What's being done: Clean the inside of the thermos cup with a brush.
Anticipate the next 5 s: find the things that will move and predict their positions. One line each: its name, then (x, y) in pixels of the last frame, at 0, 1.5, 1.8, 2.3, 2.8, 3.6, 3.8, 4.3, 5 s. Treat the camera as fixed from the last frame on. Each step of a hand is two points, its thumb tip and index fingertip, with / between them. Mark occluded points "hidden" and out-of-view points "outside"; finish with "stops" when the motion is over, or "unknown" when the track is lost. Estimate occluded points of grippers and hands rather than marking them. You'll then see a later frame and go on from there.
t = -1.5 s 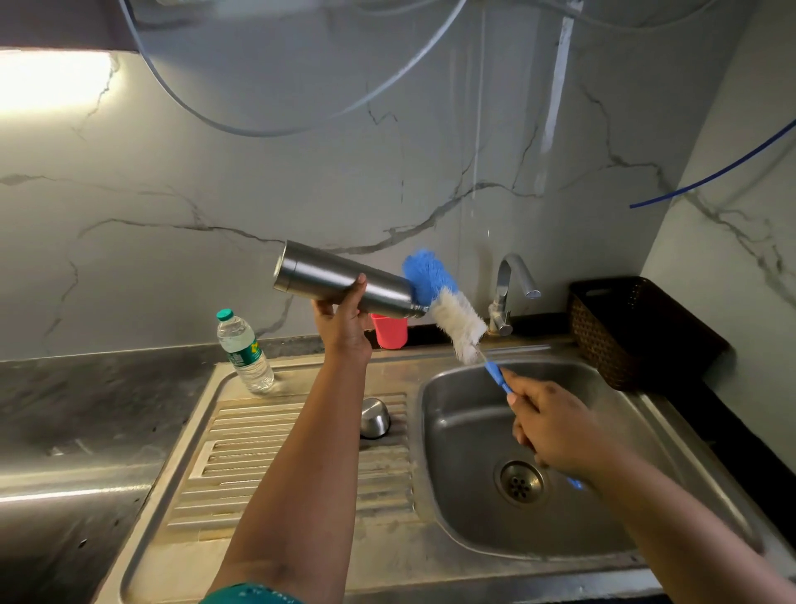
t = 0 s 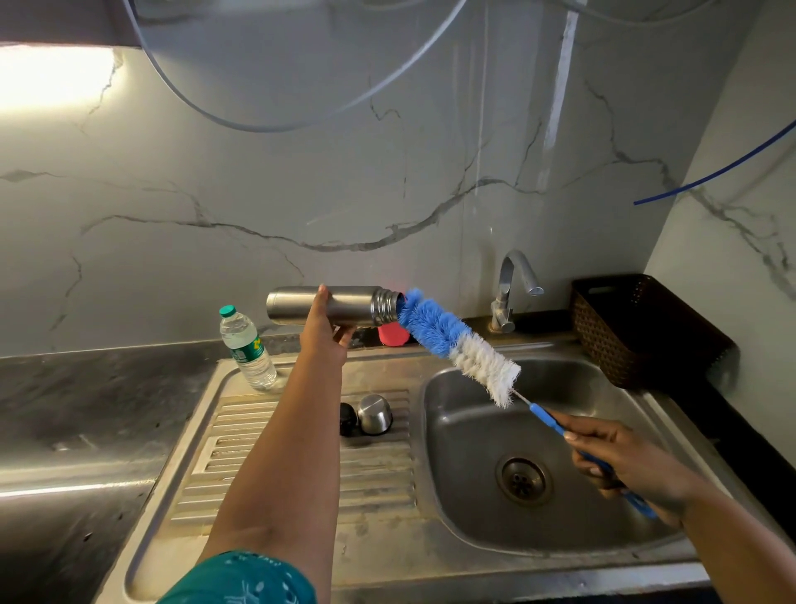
stainless steel thermos: (333, 305) (330, 327) (334, 327) (338, 326) (338, 321) (361, 333) (368, 334) (390, 325) (385, 315)
blue and white bottle brush: (500, 381) (514, 384) (516, 375) (521, 380) (513, 387) (479, 387) (464, 377) (438, 358) (444, 362)
left hand: (331, 286)/(327, 311) (329, 304)/(324, 329) (333, 301)/(328, 327) (336, 301)/(329, 327) (342, 302)/(329, 328) (365, 311)/(351, 332) (375, 314)/(362, 333) (392, 302)/(382, 322) (388, 295)/(378, 314)
right hand: (572, 440)/(545, 415) (593, 463)/(563, 411) (590, 430)/(567, 397) (592, 433)/(571, 401) (586, 431)/(564, 402) (558, 430)/(521, 387) (523, 404)/(497, 370) (479, 387)/(476, 392) (488, 400)/(485, 413)

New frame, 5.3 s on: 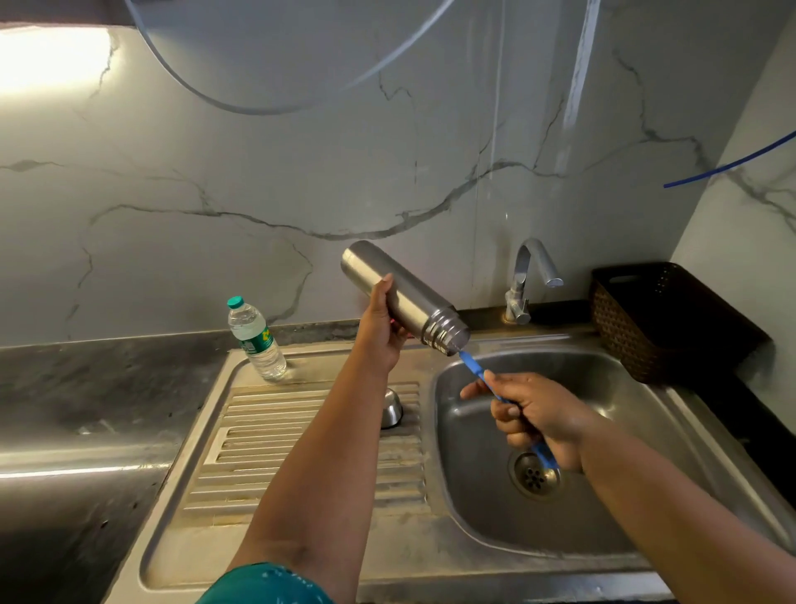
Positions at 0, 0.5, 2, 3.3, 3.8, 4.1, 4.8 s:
stainless steel thermos: (404, 296) (412, 306) (415, 275) (419, 269) (411, 263) (406, 275) (417, 294)
blue and white bottle brush: (453, 342) (450, 354) (454, 331) (457, 333) (450, 328) (461, 327) (457, 343)
left hand: (406, 273)/(409, 295) (424, 297)/(411, 313) (431, 282)/(434, 289) (430, 279)/(428, 289) (427, 274)/(427, 281) (434, 277)/(422, 286) (436, 288)/(427, 302)
right hand: (492, 373)/(474, 394) (484, 388)/(469, 405) (482, 365)/(458, 377) (486, 375)/(462, 392) (475, 374)/(455, 384) (502, 369)/(504, 374) (481, 371)/(474, 384)

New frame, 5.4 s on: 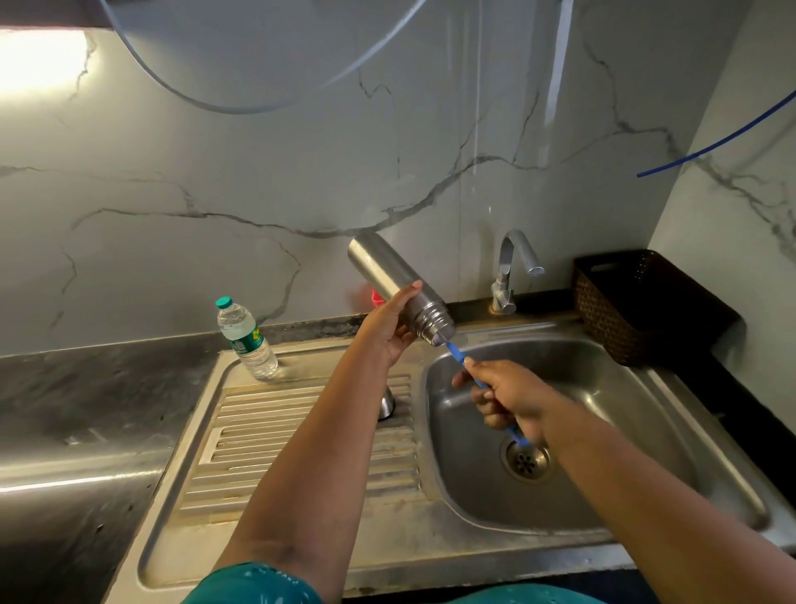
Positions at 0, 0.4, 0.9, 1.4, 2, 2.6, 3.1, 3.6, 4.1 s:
stainless steel thermos: (400, 286) (397, 287) (401, 289) (400, 294) (383, 309) (374, 295) (396, 304) (370, 305) (365, 300)
blue and white bottle brush: (440, 334) (447, 324) (446, 335) (440, 337) (445, 346) (453, 349) (487, 381) (485, 364) (485, 367)
left hand: (422, 281)/(409, 295) (424, 283)/(413, 298) (423, 288)/(409, 302) (425, 294)/(409, 309) (411, 298)/(391, 316) (403, 287)/(387, 306) (422, 297)/(402, 316) (397, 293)/(382, 315) (391, 290)/(374, 311)
right hand: (464, 361)/(459, 376) (489, 359)/(492, 368) (480, 366)/(477, 388) (467, 364)/(462, 377) (497, 373)/(501, 392) (506, 379)/(507, 408) (543, 416)/(543, 444) (548, 399)/(551, 404) (542, 392)/(551, 419)

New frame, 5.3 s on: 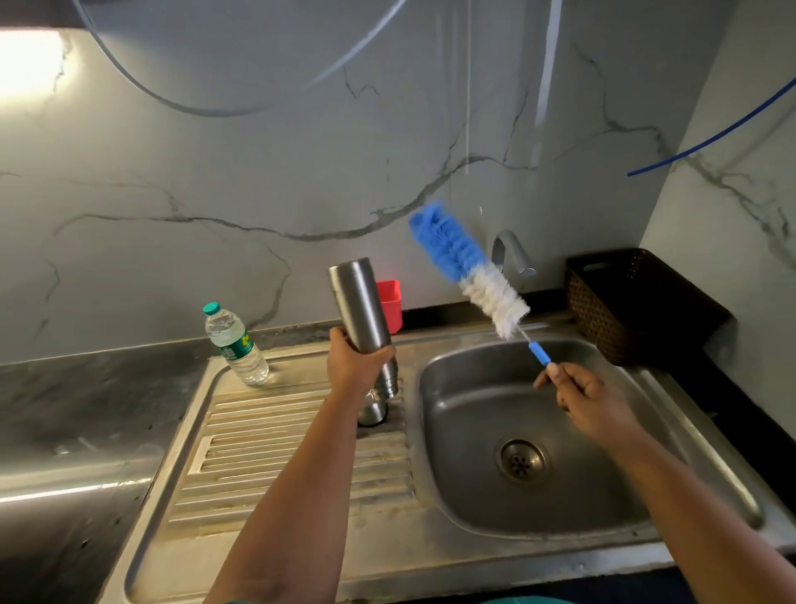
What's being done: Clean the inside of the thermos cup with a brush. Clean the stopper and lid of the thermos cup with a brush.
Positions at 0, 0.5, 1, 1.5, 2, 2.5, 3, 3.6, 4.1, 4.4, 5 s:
stainless steel thermos: (364, 324) (414, 324) (429, 322) (430, 331) (429, 331) (399, 316) (410, 318) (412, 321) (330, 320) (250, 360) (247, 379)
blue and white bottle brush: (507, 316) (500, 300) (505, 290) (500, 293) (493, 291) (513, 313) (501, 306) (484, 297) (412, 311) (361, 341) (357, 340)
left hand: (393, 351)/(359, 337) (420, 361)/(395, 311) (432, 362)/(408, 312) (427, 369)/(409, 321) (425, 373)/(405, 325) (403, 359)/(376, 310) (406, 362)/(383, 313) (414, 369)/(385, 326) (361, 361)/(314, 329) (290, 388)/(246, 362) (281, 408)/(247, 384)
right hand: (553, 366)/(540, 387) (551, 346)/(536, 345) (549, 334)/(534, 342) (542, 335)/(528, 343) (535, 331)/(522, 341) (564, 354)/(548, 361) (550, 351)/(536, 351) (528, 330)/(515, 340) (443, 356)/(420, 375) (391, 380)/(371, 401) (381, 378)/(364, 398)

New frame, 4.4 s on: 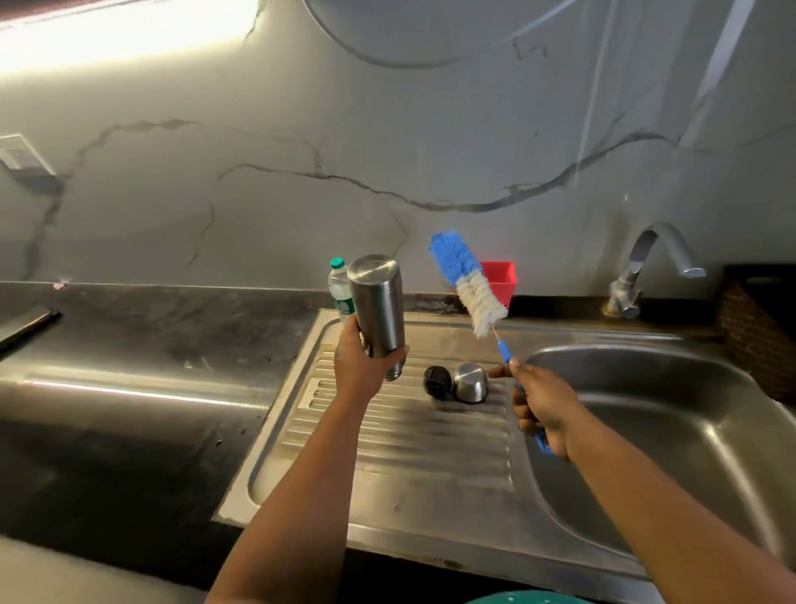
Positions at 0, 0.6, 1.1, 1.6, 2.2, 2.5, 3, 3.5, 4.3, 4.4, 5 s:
stainless steel thermos: (379, 315) (367, 334) stops
blue and white bottle brush: (489, 316) (481, 315) (484, 315) (499, 324) (538, 345) (544, 357) (577, 329) (579, 321) (598, 353) (588, 341) (600, 326)
black thermos stopper: (437, 381) (437, 381) (437, 381) (437, 381) (437, 371) (469, 334) (535, 335) (535, 317) (533, 312) (529, 311) (536, 306)
left hand: (409, 349)/(370, 317) (392, 367)/(362, 338) (394, 371)/(349, 341) (445, 395)/(421, 384) (449, 378)/(435, 355) (475, 328)/(465, 321) (552, 339)/(539, 319) (548, 322)/(529, 304) (542, 306)/(529, 296) (522, 290)/(523, 293) (561, 311)/(535, 294)
right hand: (516, 361)/(490, 378) (501, 358)/(479, 374) (505, 359)/(482, 373) (519, 370)/(495, 382) (560, 395)/(534, 409) (574, 414)/(548, 427) (607, 383)/(582, 398) (615, 374)/(597, 387) (641, 409)/(623, 415) (638, 398)/(620, 403) (648, 376)/(630, 384)

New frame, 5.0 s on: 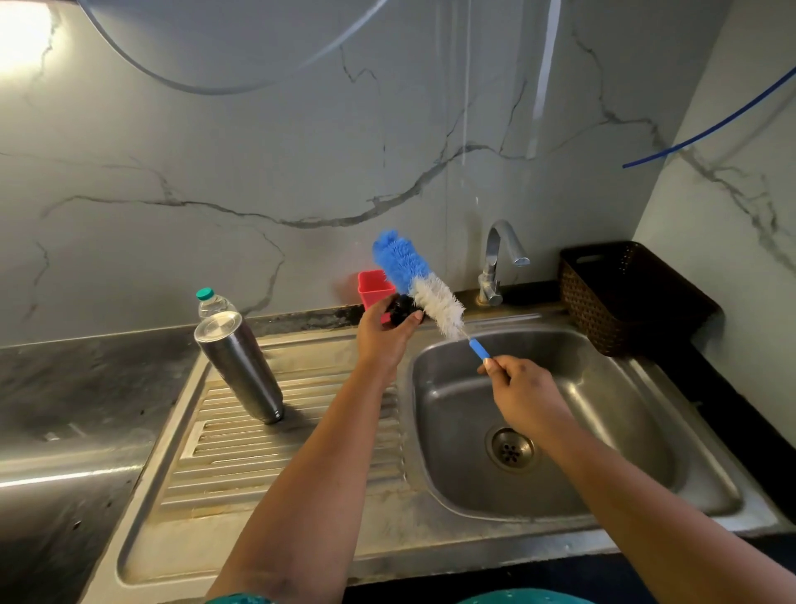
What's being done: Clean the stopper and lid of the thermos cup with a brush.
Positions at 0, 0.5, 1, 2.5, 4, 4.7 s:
blue and white bottle brush: (450, 320) (454, 326) (474, 326) (458, 331) (455, 307) (458, 297)
black thermos stopper: (402, 309) (406, 315) (415, 298) (393, 294) (412, 296) (415, 299)
left hand: (422, 310)/(401, 298) (420, 318)/(403, 308) (430, 300)/(410, 288) (408, 292)/(388, 290) (424, 307)/(410, 286) (412, 297)/(408, 287)
right hand: (490, 358)/(481, 368) (494, 372)/(484, 384) (516, 370)/(504, 380) (499, 371)/(487, 380) (489, 351)/(480, 359) (495, 344)/(475, 359)

